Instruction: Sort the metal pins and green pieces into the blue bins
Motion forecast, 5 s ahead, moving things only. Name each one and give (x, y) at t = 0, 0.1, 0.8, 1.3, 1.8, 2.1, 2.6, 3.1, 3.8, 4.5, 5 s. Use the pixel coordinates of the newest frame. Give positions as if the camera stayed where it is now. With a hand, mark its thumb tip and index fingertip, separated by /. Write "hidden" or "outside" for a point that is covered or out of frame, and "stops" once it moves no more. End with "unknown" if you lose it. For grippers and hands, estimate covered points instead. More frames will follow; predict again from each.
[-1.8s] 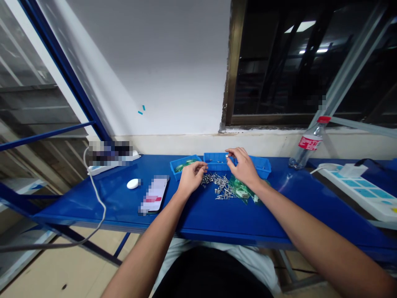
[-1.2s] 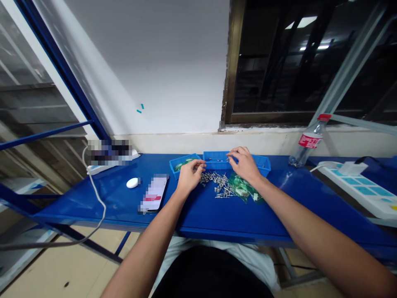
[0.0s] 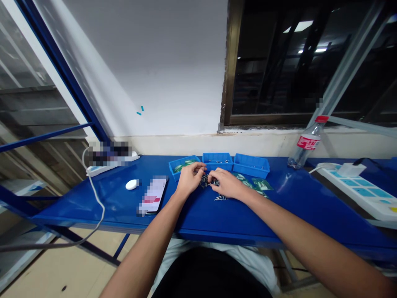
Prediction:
small metal piece: hidden hidden (210, 172) (211, 171) (215, 170) (211, 171) (212, 171) (221, 161) hidden hidden hidden
left hand: (204, 169)/(207, 167) (204, 169)/(207, 167) (214, 178)/(217, 172) (210, 174)/(212, 161) (214, 173)/(216, 172) (212, 174)/(213, 173) (211, 173)/(213, 171) (205, 168)/(208, 166) (203, 168)/(207, 165) (213, 176)/(217, 173) (212, 175)/(215, 176)
right hand: (213, 185)/(209, 183) (212, 185)/(209, 184) (213, 172)/(212, 172) (214, 173)/(212, 171) (218, 172)/(214, 169) (214, 172)/(212, 171) (214, 173)/(214, 170) (224, 163)/(220, 162) (210, 186)/(212, 188) (213, 173)/(212, 173) (215, 174)/(213, 174)

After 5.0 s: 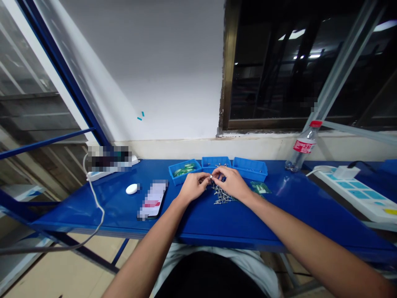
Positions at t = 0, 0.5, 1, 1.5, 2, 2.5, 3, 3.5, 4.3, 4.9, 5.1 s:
small metal piece: (211, 176) (212, 175) (213, 174) (226, 161) hidden hidden hidden hidden hidden hidden hidden
small metal piece: hidden hidden hidden hidden hidden (209, 177) (211, 174) (213, 172) (212, 174) (221, 165) hidden
left hand: (211, 179)/(215, 179) (213, 178)/(214, 176) (212, 178)/(210, 175) (206, 173)/(205, 171) (202, 170)/(204, 168) (206, 174)/(208, 173) (210, 176)/(212, 175) (212, 174)/(213, 178) (211, 177)/(210, 169) (203, 170)/(204, 164) (203, 170)/(204, 164)
right hand: (215, 178)/(212, 178) (216, 177)/(212, 177) (214, 177)/(213, 173) (229, 162)/(224, 161) (211, 185)/(206, 183) (214, 181)/(209, 180) (215, 176)/(213, 175) (215, 175)/(212, 174) (214, 177)/(212, 169) (225, 167)/(220, 166) (217, 179)/(217, 179)

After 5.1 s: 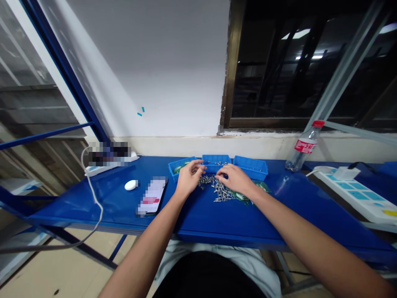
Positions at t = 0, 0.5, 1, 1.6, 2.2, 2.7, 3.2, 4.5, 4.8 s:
long metal pin: hidden (217, 169) (212, 172) (211, 175) (212, 173) (232, 153) (248, 149) hidden hidden
green plastic piece: hidden hidden hidden hidden hidden hidden hidden (227, 168) (215, 171)
left hand: (203, 168)/(204, 162) (205, 169)/(206, 165) (211, 174)/(215, 171) (213, 178)/(206, 173) (212, 174)/(206, 164) (203, 166)/(201, 160) (202, 167)/(202, 161) (215, 177)/(213, 165) (215, 177)/(213, 169)
right hand: (217, 177)/(216, 177) (218, 172)/(215, 171) (214, 173)/(214, 174) (213, 175)/(211, 176) (215, 176)/(214, 178) (228, 158)/(228, 161) (251, 153)/(250, 154) (230, 166)/(225, 164) (218, 173)/(217, 166)

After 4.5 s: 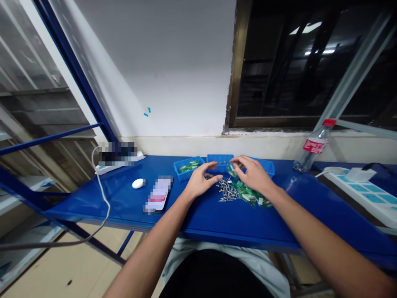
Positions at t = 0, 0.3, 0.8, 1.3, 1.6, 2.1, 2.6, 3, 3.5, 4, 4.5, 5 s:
green plastic piece: (233, 168) (220, 171) (221, 173) (220, 168) (220, 169) (216, 168) (215, 169) (217, 168) (194, 163) hidden hidden hidden
left hand: (221, 176)/(219, 164) (221, 177)/(218, 169) (223, 180)/(224, 172) (217, 169)/(217, 165) (221, 176)/(220, 167) (217, 171)/(214, 164) (218, 175)/(217, 167) (217, 173)/(216, 165) (195, 166)/(199, 163) (203, 166)/(204, 167) (211, 169)/(213, 171) (217, 172)/(219, 176)
right hand: (236, 166)/(230, 164) (223, 173)/(223, 165) (223, 169)/(222, 168) (222, 170)/(222, 168) (221, 173)/(222, 166) (220, 172)/(221, 166) (220, 172)/(219, 171) (221, 171)/(221, 169) (222, 175)/(218, 175) (214, 184)/(210, 185) (213, 184)/(211, 186) (222, 171)/(219, 168)

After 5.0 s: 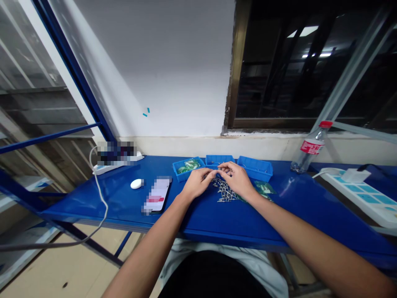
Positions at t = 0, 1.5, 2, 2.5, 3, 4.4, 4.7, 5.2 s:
small metal piece: (218, 170) (215, 173) (215, 173) (234, 158) (227, 164) hidden hidden hidden
left hand: (216, 173)/(217, 177) (215, 178)/(217, 176) (214, 175)/(215, 174) (211, 174)/(214, 174) (209, 174)/(213, 173) (213, 174)/(216, 166) (217, 173)/(220, 169) (215, 174)/(210, 171)
right hand: (221, 171)/(218, 169) (216, 174)/(217, 171) (217, 176)/(216, 171) (235, 161)/(230, 158) (229, 166)/(225, 164) (223, 172)/(220, 172) (222, 172)/(220, 173) (217, 174)/(215, 172)

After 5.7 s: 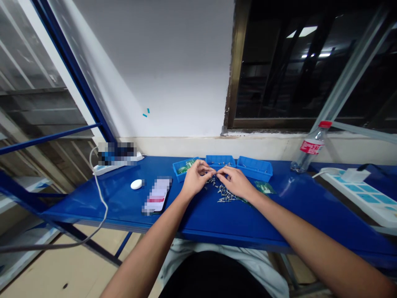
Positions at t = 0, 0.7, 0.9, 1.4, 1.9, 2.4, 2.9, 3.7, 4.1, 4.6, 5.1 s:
long metal pin: (216, 172) (232, 156) (234, 154) (247, 147) hidden hidden hidden hidden hidden hidden hidden
long metal pin: hidden hidden hidden hidden hidden hidden (216, 166) (219, 169) (216, 171) (218, 172) (236, 152)
left hand: (215, 173)/(209, 168) (211, 171)/(211, 172) (207, 169)/(211, 171) (199, 178)/(205, 179) (198, 174)/(203, 177) (206, 174)/(207, 180) (210, 172)/(215, 168) (216, 172)/(216, 163) (217, 174)/(212, 160) (217, 173)/(214, 162) (211, 171)/(212, 161)
right hand: (219, 174)/(217, 177) (232, 161)/(229, 163) (233, 159)/(233, 161) (246, 153)/(244, 154) (248, 159)/(250, 161) (223, 178)/(214, 177) (222, 170)/(218, 168) (223, 171)/(218, 164) (218, 176)/(217, 173) (221, 173)/(220, 179) (234, 158)/(230, 160)

